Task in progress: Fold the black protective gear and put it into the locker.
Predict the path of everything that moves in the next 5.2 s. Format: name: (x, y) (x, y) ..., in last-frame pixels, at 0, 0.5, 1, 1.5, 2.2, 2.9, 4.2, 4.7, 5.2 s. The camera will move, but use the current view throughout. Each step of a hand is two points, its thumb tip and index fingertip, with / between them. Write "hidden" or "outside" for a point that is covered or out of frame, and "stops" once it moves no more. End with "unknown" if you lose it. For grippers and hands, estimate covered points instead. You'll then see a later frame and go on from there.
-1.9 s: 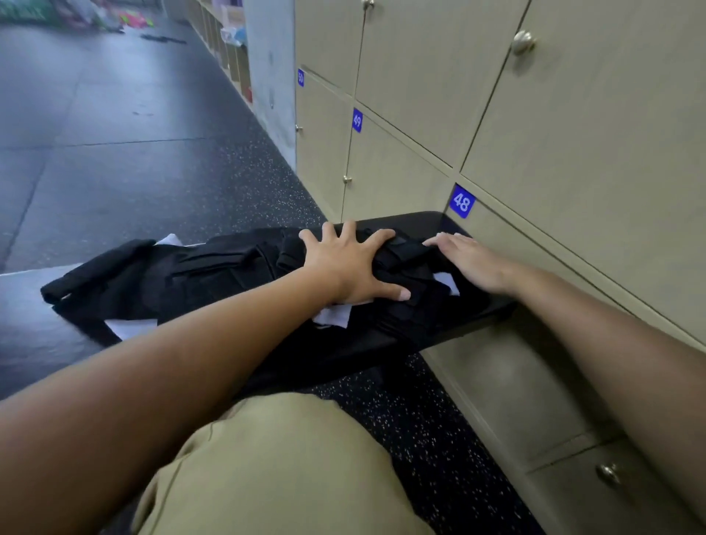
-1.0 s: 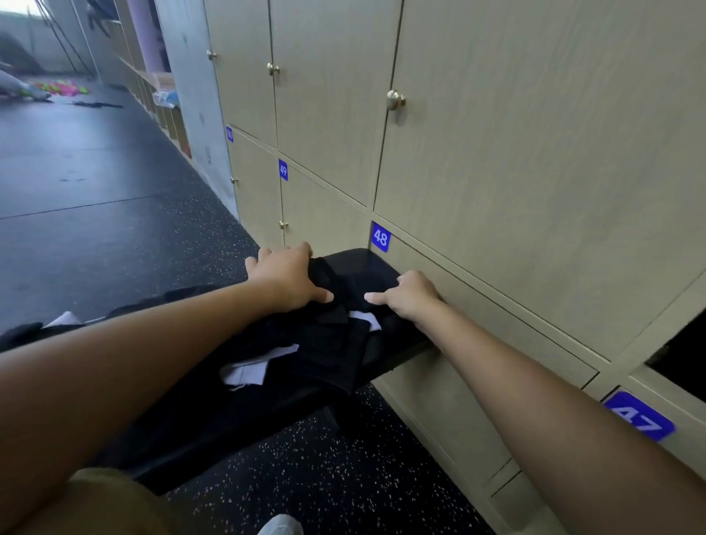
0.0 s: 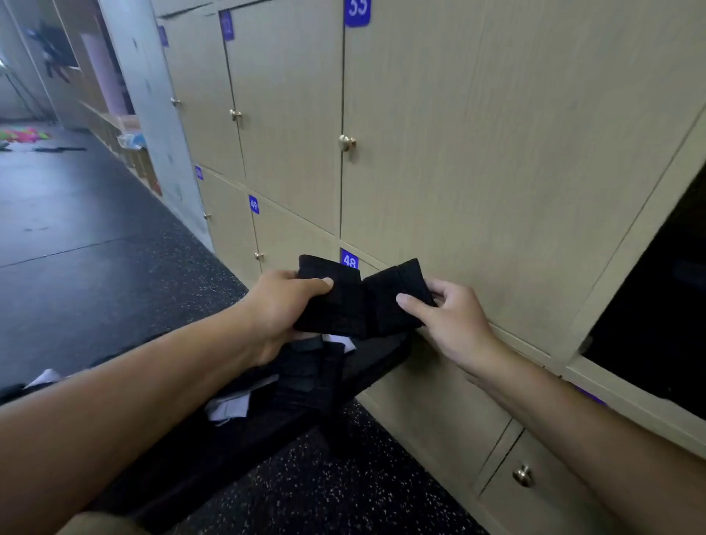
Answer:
black folded wrist wrap: (397, 298) (539, 274) (578, 337) (607, 347) (684, 367) (666, 304) outside (696, 232) outside
black folded wrist wrap: (331, 298) (446, 301) (538, 299) (588, 313) (599, 333) (608, 296) (648, 344) (640, 346) (662, 342)
left hand: (330, 285)/(336, 291) (440, 280)/(444, 288) (548, 288)/(555, 292) (587, 300)/(585, 296) (602, 279)/(630, 315) (618, 259)/(634, 260) (635, 309)/(658, 322) (628, 310)/(644, 318) (640, 312)/(670, 299)
right hand: (401, 299)/(398, 290) (559, 272)/(563, 264) (587, 370)/(585, 312) (639, 355)/(648, 331) outside/(692, 291) outside outside outside outside

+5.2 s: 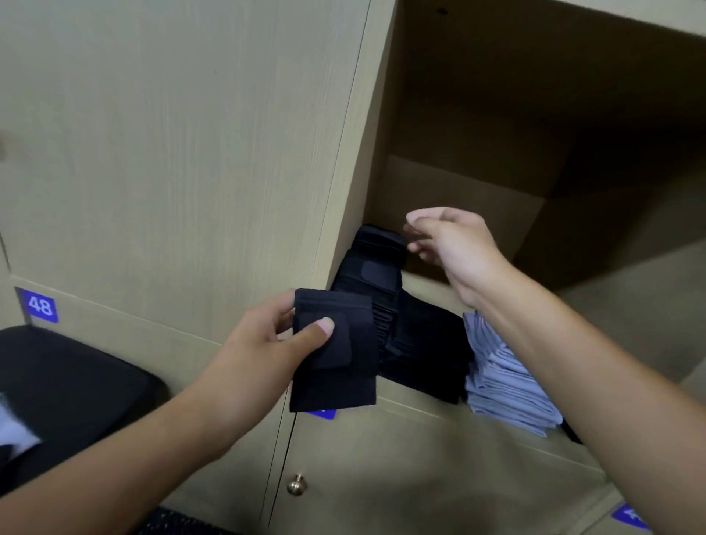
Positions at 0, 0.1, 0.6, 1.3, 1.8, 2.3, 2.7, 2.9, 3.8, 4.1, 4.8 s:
black folded wrist wrap: (334, 350) (342, 351) (359, 349) (373, 253) (371, 260) stops
left hand: (326, 321)/(344, 306) (330, 322)/(346, 306) (341, 329)/(341, 318) (345, 340)/(346, 327) (344, 341)/(345, 329) (341, 343)/(341, 329) (315, 342)/(314, 335) (280, 349)/(278, 343) outside outside outside
right hand: (413, 223)/(406, 220) (402, 248)/(396, 246) (379, 339)/(373, 334) (396, 257)/(405, 249) (398, 259)/(399, 250) (388, 262)/(405, 258) (391, 280)/(389, 289) (348, 332)/(344, 338) (95, 472)/(96, 448) (49, 513)/(58, 476) outside

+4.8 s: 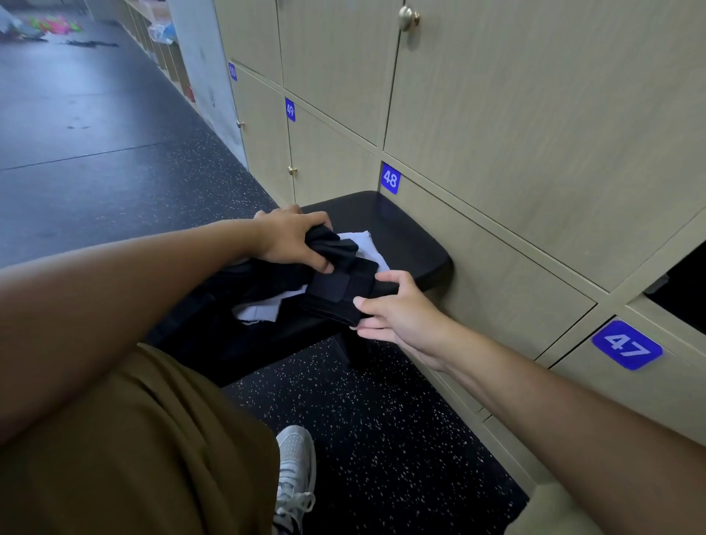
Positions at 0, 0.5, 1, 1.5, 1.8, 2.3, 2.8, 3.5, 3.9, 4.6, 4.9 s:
black folded wrist wrap: (340, 291) (358, 256) (491, 219) outside outside outside outside outside outside outside outside
black folded wrist wrap: (330, 245) (320, 175) (429, 135) (616, 125) outside outside outside outside outside outside outside
black folded wrist wrap: (320, 236) (307, 168) (402, 134) (552, 129) (626, 222) (654, 291) (669, 290) (700, 226) outside (698, 225) (689, 226)
left hand: (333, 269)/(330, 238) (326, 189)/(313, 181) (424, 154)/(410, 150) (597, 152)/(581, 148) outside outside outside outside outside outside outside
right hand: (355, 302)/(372, 278) (364, 275)/(367, 236) (504, 243)/(513, 216) outside outside outside outside outside outside outside outside

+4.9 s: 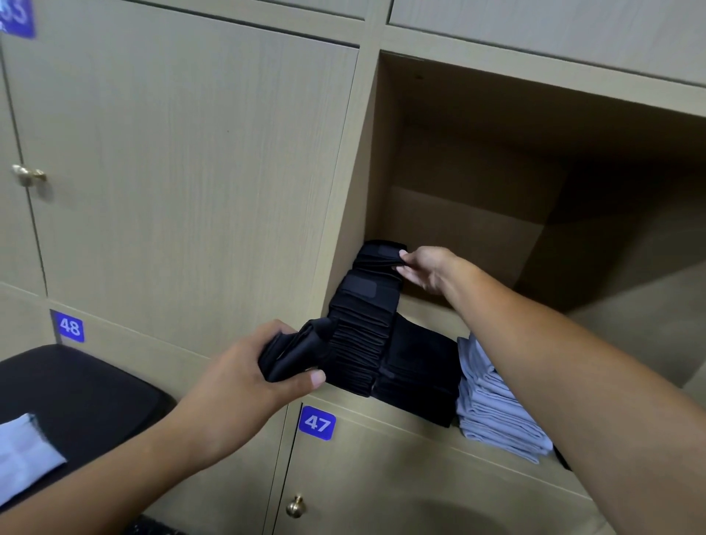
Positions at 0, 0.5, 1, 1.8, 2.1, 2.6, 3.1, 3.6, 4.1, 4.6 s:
black folded wrist wrap: (300, 352) (298, 351) (298, 349) (302, 368) (315, 356) (380, 299) (370, 276) (369, 286) stops
black folded wrist wrap: (280, 346) (278, 346) (278, 344) (275, 351) (261, 336) (271, 342) (267, 342) (273, 346) (290, 358) (299, 391)
left hand: (325, 372)/(304, 357) (322, 372)/(303, 359) (321, 370)/(304, 350) (305, 410)/(300, 340) (302, 388)/(285, 334) (311, 377)/(289, 340) (303, 375)/(289, 341) (307, 376)/(294, 344) (320, 390)/(307, 312) (310, 364)/(296, 330)
right hand: (399, 260)/(401, 259) (396, 265)/(406, 266) (405, 248)/(411, 253) (321, 358)/(327, 335) (344, 353)/(350, 333) (410, 296)/(417, 282) (394, 277)/(398, 266) (388, 279)/(403, 284) (326, 329)/(310, 363) (338, 363)/(327, 373)

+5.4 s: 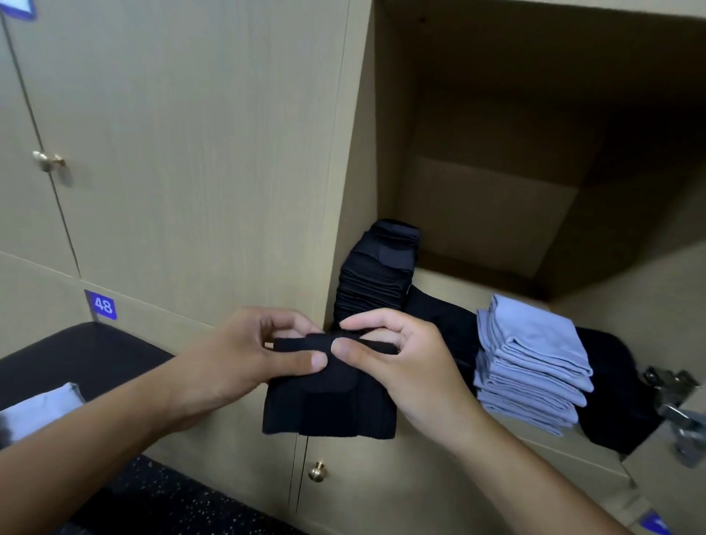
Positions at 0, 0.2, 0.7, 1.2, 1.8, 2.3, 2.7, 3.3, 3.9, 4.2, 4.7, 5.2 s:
black folded wrist wrap: (330, 386) (336, 342) (373, 294) (412, 210) (401, 207) (397, 217) (397, 224) (396, 226) (394, 226) hidden hidden hidden
left hand: (325, 357)/(329, 349) (325, 329)/(323, 321) (333, 309)/(315, 303) (340, 333)/(332, 310) (332, 345)/(325, 324) (337, 350)/(332, 332) (335, 351)/(330, 337) (330, 350)/(326, 337) (318, 349)/(313, 335) (279, 338)/(276, 321) (71, 384)/(65, 360) outside
right hand: (338, 345)/(343, 327) (370, 308)/(357, 302) (387, 291)/(395, 279) (427, 210)/(432, 201) (418, 204)/(418, 205) (408, 210)/(409, 215) (408, 216)/(424, 224) (406, 220)/(420, 222) (408, 211)/(408, 210) (367, 234)/(363, 233) (143, 418)/(138, 382) (14, 470)/(18, 428)

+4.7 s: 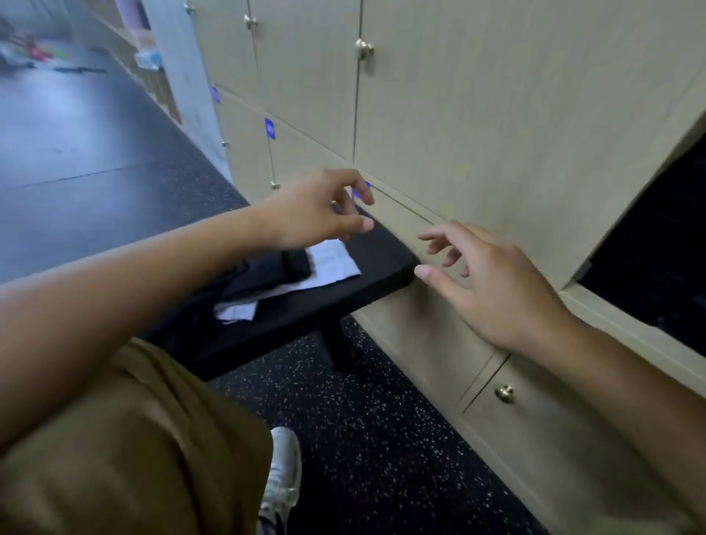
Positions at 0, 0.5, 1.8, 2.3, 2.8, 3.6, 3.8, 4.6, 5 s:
bunch of black wrist wraps: hidden (199, 267) (164, 191) (143, 202) (116, 201) (254, 183) (301, 186) (448, 206) (474, 243)
black folded wrist wrap: hidden hidden (152, 298) (152, 298) (181, 261) (326, 214) (380, 213) (520, 194) (553, 241)
left hand: (371, 227)/(367, 209) (224, 272)/(230, 229) (184, 201)/(178, 194) (169, 210)/(156, 209) (143, 206)/(134, 208) (290, 185)/(283, 205) (333, 183)/(337, 204) (494, 172)/(524, 201) (523, 240)/(533, 245)
right hand: (420, 267)/(417, 239) (327, 274)/(327, 250) (276, 249)/(274, 240) (173, 292)/(195, 262) (207, 254)/(200, 256) (347, 223)/(344, 216) (394, 224)/(397, 211) (528, 239)/(503, 234) (561, 275)/(580, 243)

